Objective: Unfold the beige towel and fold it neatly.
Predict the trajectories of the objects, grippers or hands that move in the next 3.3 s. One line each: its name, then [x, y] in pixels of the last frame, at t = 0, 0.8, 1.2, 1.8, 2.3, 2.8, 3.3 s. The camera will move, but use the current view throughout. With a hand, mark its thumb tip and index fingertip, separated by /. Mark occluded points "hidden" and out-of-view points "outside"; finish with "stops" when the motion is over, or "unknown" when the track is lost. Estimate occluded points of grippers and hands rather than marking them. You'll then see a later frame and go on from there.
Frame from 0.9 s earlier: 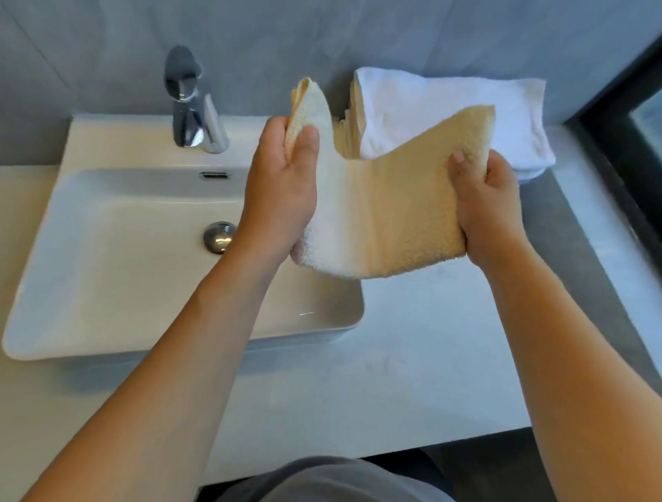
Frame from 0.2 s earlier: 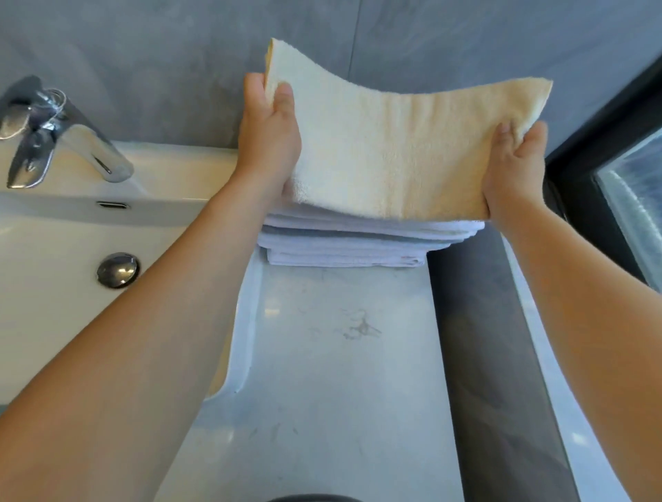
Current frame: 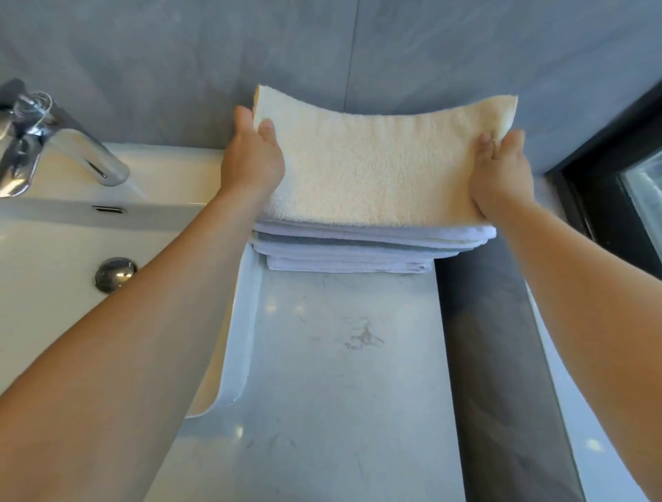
left hand: [261, 117]/[254, 121] [273, 130]/[258, 152] [265, 161]/[236, 152] [272, 176]/[278, 205] [254, 205]/[272, 232] [268, 210]/[299, 212] [260, 210]/[289, 204]
right hand: [494, 132]/[494, 152] [463, 162]/[462, 187] [458, 157]/[461, 177] [474, 188]/[463, 215] [492, 223]/[469, 226] [493, 219]/[450, 240] [472, 231]/[457, 216]

